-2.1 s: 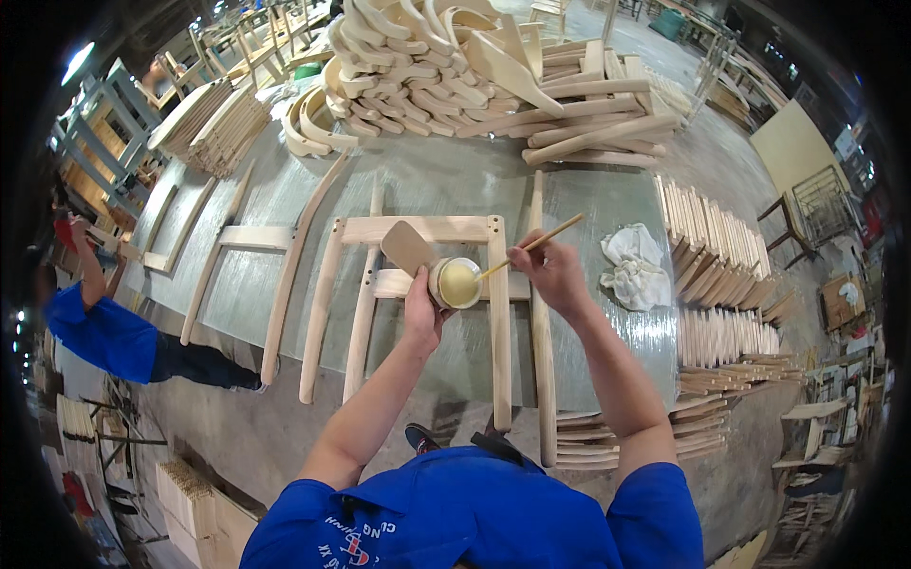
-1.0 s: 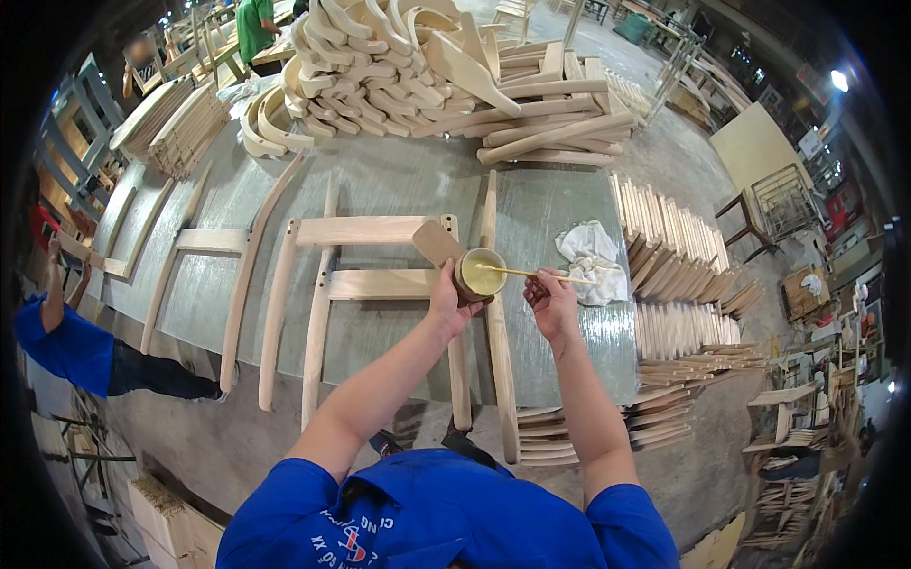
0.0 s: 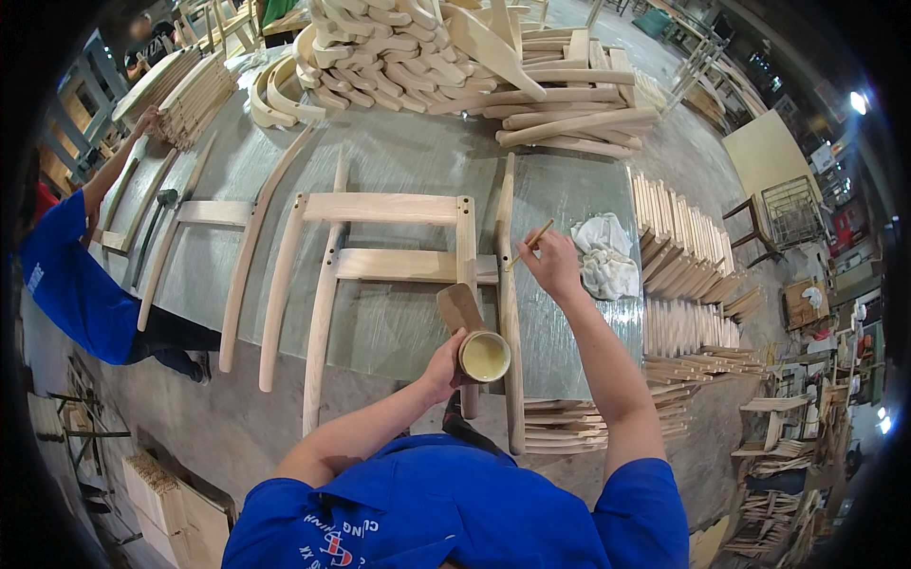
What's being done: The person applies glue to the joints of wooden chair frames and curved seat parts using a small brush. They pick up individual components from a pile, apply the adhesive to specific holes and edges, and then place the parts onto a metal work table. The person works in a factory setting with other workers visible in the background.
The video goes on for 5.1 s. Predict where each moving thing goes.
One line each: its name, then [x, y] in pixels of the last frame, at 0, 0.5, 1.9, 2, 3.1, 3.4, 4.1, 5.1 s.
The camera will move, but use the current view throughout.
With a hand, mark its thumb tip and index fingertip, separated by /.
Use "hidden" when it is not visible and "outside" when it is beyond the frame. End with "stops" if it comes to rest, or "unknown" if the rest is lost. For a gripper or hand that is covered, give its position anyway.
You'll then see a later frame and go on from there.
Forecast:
glue cup with brown tab: [483, 356] [483, 355] [486, 356] [485, 355] [497, 354] [495, 356] [469, 301] [309, 372]
thin wooden glue brush: [534, 240] [535, 239] [527, 246] [526, 247] [551, 269] [553, 269] [547, 262] [412, 359]
left hand: [461, 330]/[484, 336] [462, 330]/[485, 338] [459, 330]/[482, 338] [459, 330]/[482, 339] [457, 332]/[477, 341] [454, 331]/[474, 340] [420, 282]/[446, 281] [343, 304]/[385, 309]
right hand: [519, 246]/[529, 247] [520, 242]/[530, 244] [514, 250]/[523, 252] [514, 251]/[523, 252] [552, 261]/[551, 265] [555, 257]/[550, 266] [555, 255]/[555, 262] [400, 373]/[404, 364]

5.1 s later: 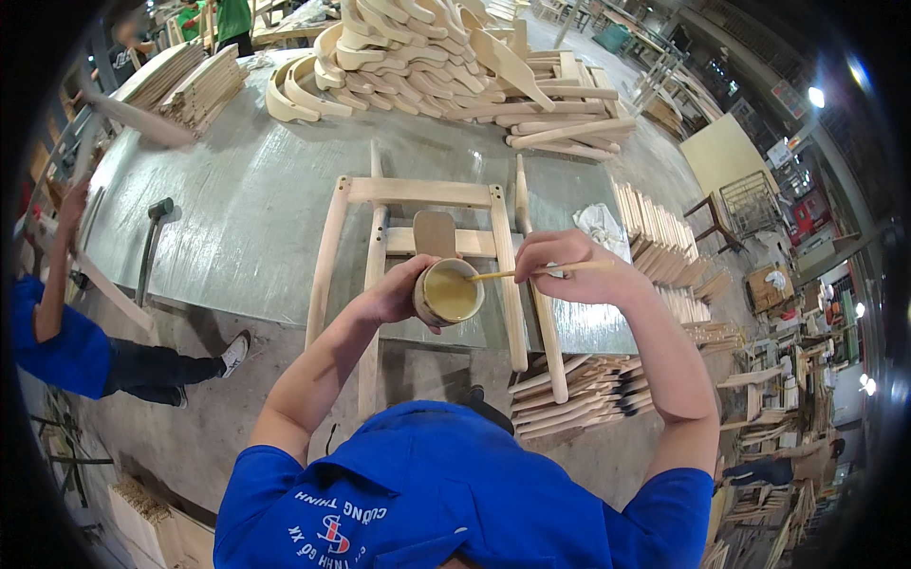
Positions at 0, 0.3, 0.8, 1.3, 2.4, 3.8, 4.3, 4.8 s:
glue cup with brown tab: [448, 292] [465, 296] [572, 290] [603, 267] hidden [606, 264] stops
thin wooden glue brush: [538, 270] [557, 287] [664, 322] [626, 314] hidden hidden [627, 308] [627, 308]
wooden chair leg frames: [421, 235] [421, 235] [421, 235] [421, 235] [435, 248] [228, 211] stops
left hand: [435, 255]/[462, 265] [457, 265]/[475, 275] [549, 263]/[562, 284] [581, 250]/[582, 259] [377, 355]/[353, 337] [496, 353]/[508, 368] [549, 317]/[558, 340] [406, 186]/[421, 195]
right hand: [528, 284]/[528, 278] [548, 297]/[542, 290] [655, 325]/[653, 318] [629, 320]/[626, 317] [538, 311]/[542, 307] [333, 385]/[315, 379] [450, 316]/[441, 308] [486, 85]/[488, 79]

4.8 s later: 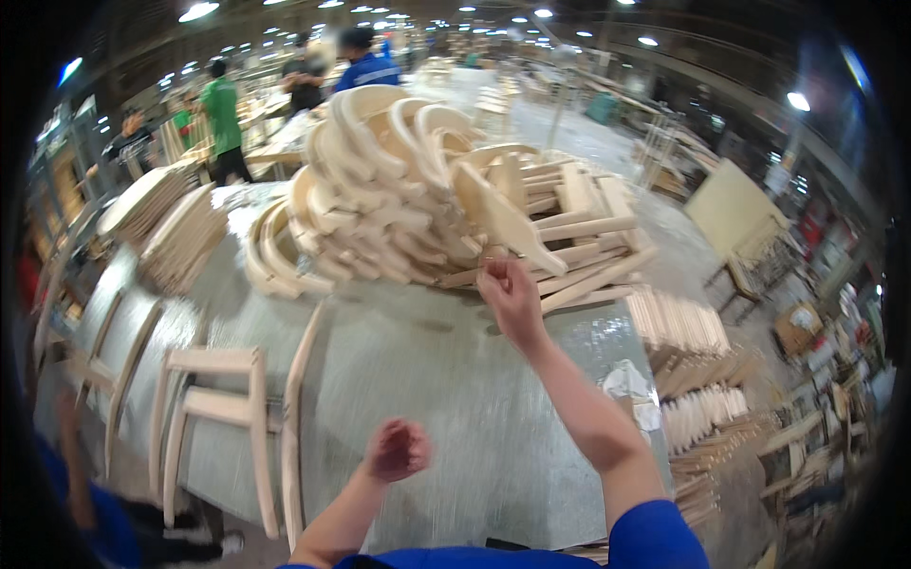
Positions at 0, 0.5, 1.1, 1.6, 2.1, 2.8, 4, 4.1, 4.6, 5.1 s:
curved wooden backrest: hidden [483, 159] [604, 200] [527, 523] [483, 464] [467, 472] [455, 477] stops
curved wooden backrest: [501, 216] [501, 216] [501, 216] [501, 216] [501, 216] [505, 195] [462, 442] stops
curved wooden backrest: hidden hidden hidden hidden hidden hidden hidden hidden [424, 119] [395, 99]
left hand: [397, 419]/[413, 439] [408, 433]/[430, 436] [422, 409]/[418, 390] [437, 514]/[423, 480] [424, 477]/[413, 464] [427, 497]/[429, 474] [368, 483]/[357, 463] [387, 488]/[368, 458] [414, 507]/[419, 479] [414, 507]/[418, 484]
right hand: [479, 282]/[482, 268] [516, 162]/[525, 159] [820, 256]/[796, 235] [672, 522]/[649, 526] [596, 486]/[595, 491] [536, 241]/[546, 259] [576, 467]/[578, 465] [572, 442]/[574, 440] [398, 149]/[415, 139] [388, 119]/[414, 125]

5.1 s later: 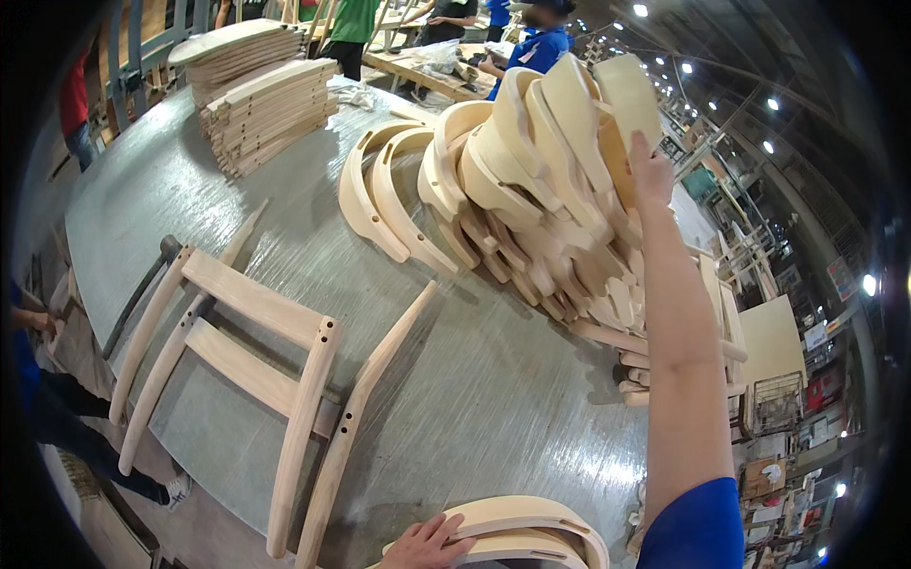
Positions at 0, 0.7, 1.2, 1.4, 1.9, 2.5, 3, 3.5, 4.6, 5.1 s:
thin wooden glue brush: [641, 568] [641, 568] [641, 568] [641, 568] [641, 568] [641, 568] [641, 568] [641, 568] outside outside
curved wooden backrest: [626, 107] [672, 324] [524, 463] [528, 479] stops
curved wooden backrest: hidden hidden hidden hidden [574, 107] [721, 93] [634, 348] [561, 443] [530, 427] [530, 427]
left hand: [455, 559]/[469, 537] [508, 453]/[521, 411] [443, 497]/[437, 473] [441, 501]/[435, 477] [456, 521]/[451, 499] [451, 519]/[448, 500] [520, 378]/[510, 313] [484, 460]/[471, 432] [644, 491]/[638, 479] [655, 508]/[646, 499]
right hand: [631, 132]/[639, 152] [691, 521]/[679, 503] [604, 544]/[605, 538] [645, 484]/[641, 478] [592, 132]/[606, 140] [746, 180]/[724, 176] [691, 510]/[676, 499] [617, 527]/[613, 520] outside outside

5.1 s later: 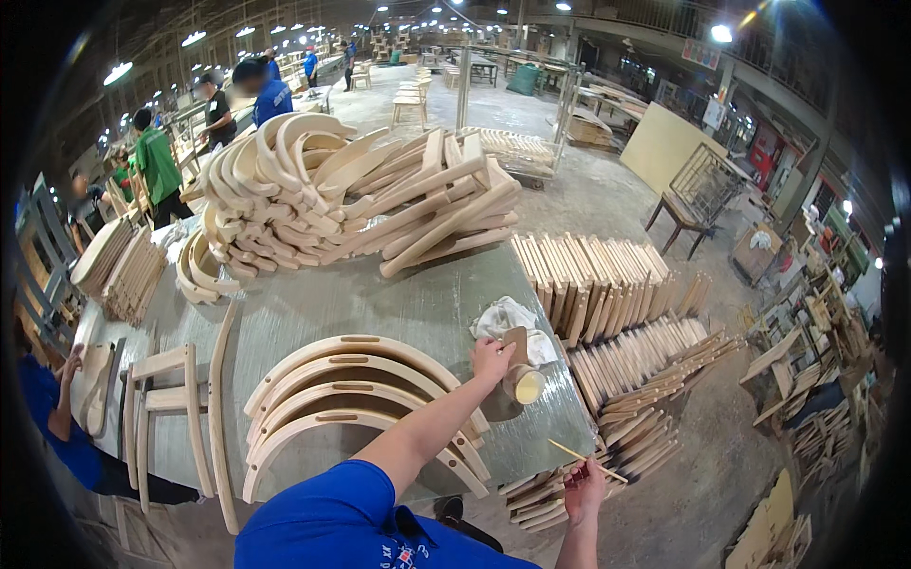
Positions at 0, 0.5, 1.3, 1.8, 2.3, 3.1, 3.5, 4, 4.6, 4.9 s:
glue cup with brown tab: [524, 383] [335, 385] [232, 438] [240, 401] [237, 410] [240, 432] [245, 450] [247, 456] [258, 453] [255, 455]
thin wooden glue brush: [587, 459] [439, 425] [237, 411] [263, 377] [261, 384] [269, 352] [262, 353] [261, 347] stops
left hand: [511, 341]/[497, 340] [326, 362]/[350, 361] [221, 438]/[238, 429] [228, 404]/[240, 395] [223, 414]/[235, 404] [229, 438]/[242, 425] [231, 458]/[244, 445] stops
right hand: [593, 460]/[589, 460] [477, 413]/[472, 414] [261, 397]/[263, 397] [279, 366]/[284, 374] [279, 372]/[280, 375] [272, 352]/[283, 354] [268, 357]/[277, 356] [266, 353]/[274, 352] [259, 355]/[268, 351] [259, 358]/[267, 356]

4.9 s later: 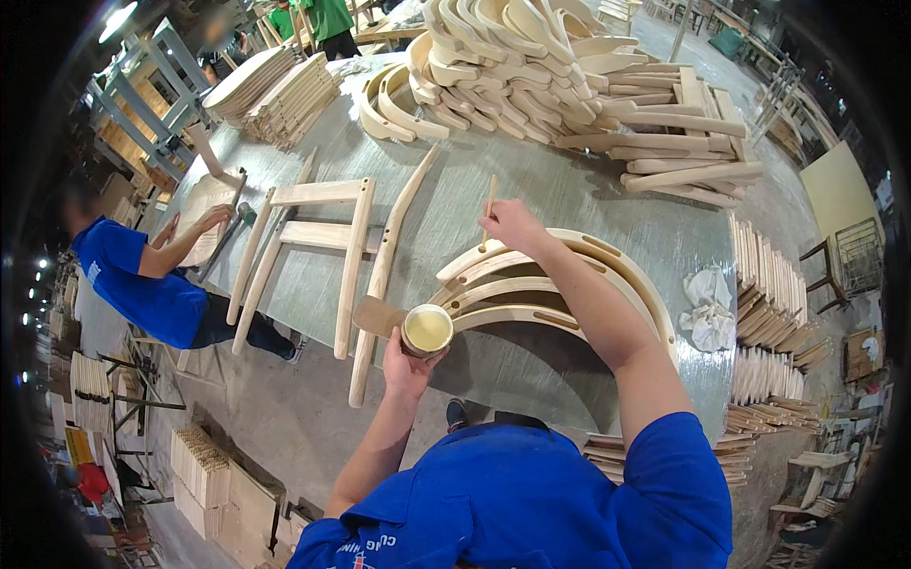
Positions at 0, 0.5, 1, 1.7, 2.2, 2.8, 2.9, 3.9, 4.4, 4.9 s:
glue cup with brown tab: [427, 330] [434, 301] [421, 299] [396, 316] [391, 334] [392, 338] [395, 335] [423, 302] [395, 319] [378, 342]
thin wooden glue brush: [490, 211] [485, 247] [482, 272] [504, 241] [475, 250] [467, 252] [468, 252] [481, 289] [507, 261] [466, 281]
left hand: [396, 329]/[417, 319] [398, 300]/[414, 291] [387, 302]/[404, 292] [368, 323]/[385, 309] [362, 343]/[376, 330] [363, 346]/[379, 331] [366, 342]/[383, 327] [389, 302]/[406, 293] [364, 321]/[383, 308] [350, 349]/[366, 336]
right hand: [480, 223]/[487, 224] [468, 259]/[477, 263] [489, 264]/[486, 266] [489, 246]/[496, 250] [464, 260]/[474, 259] [459, 263]/[467, 260] [463, 264]/[470, 261] [487, 280]/[488, 286] [486, 265]/[495, 274] [455, 287]/[469, 287]

